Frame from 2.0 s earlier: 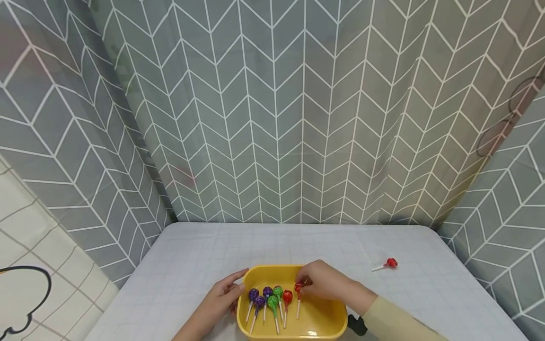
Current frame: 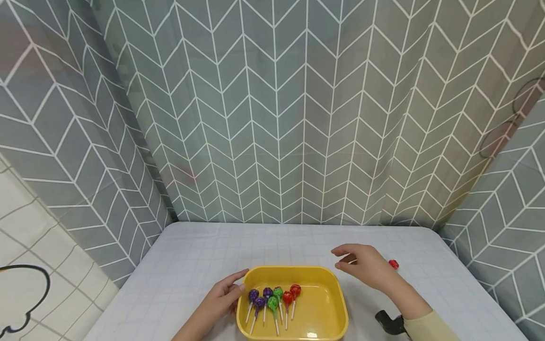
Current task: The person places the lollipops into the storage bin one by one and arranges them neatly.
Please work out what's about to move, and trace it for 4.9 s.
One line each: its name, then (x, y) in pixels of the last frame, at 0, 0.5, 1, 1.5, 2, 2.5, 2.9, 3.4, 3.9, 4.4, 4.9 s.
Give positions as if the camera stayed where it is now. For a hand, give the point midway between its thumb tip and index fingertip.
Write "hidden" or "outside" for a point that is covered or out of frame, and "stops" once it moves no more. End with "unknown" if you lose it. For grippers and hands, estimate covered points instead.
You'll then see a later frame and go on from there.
red lollipop with white stick: (393, 264) (393, 264) (393, 264) (393, 264) (390, 262) (391, 258) (383, 254) (377, 252) (370, 253) (362, 254) (343, 267)
right hand: (333, 263) (365, 254) (387, 253) (390, 259) (389, 266) (388, 263) (379, 259) (372, 257) (365, 258) (355, 257) (338, 269)

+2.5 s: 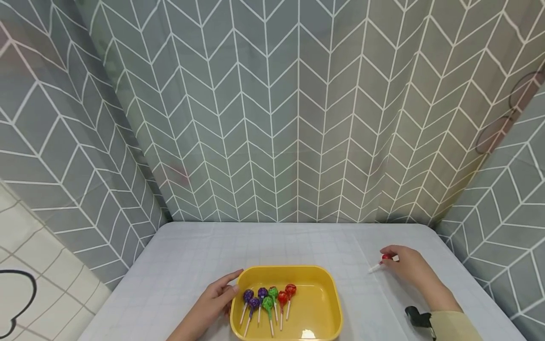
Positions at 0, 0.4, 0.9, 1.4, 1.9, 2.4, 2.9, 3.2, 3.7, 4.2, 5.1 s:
red lollipop with white stick: (384, 260) (376, 256) (369, 255) (360, 257) (351, 259) (332, 273) (310, 282) (303, 292) (296, 309) (295, 311) (292, 308)
right hand: (383, 261) (375, 257) (367, 256) (360, 257) (350, 257) (333, 268) (313, 275) (304, 284) (296, 303) (295, 311) (294, 304)

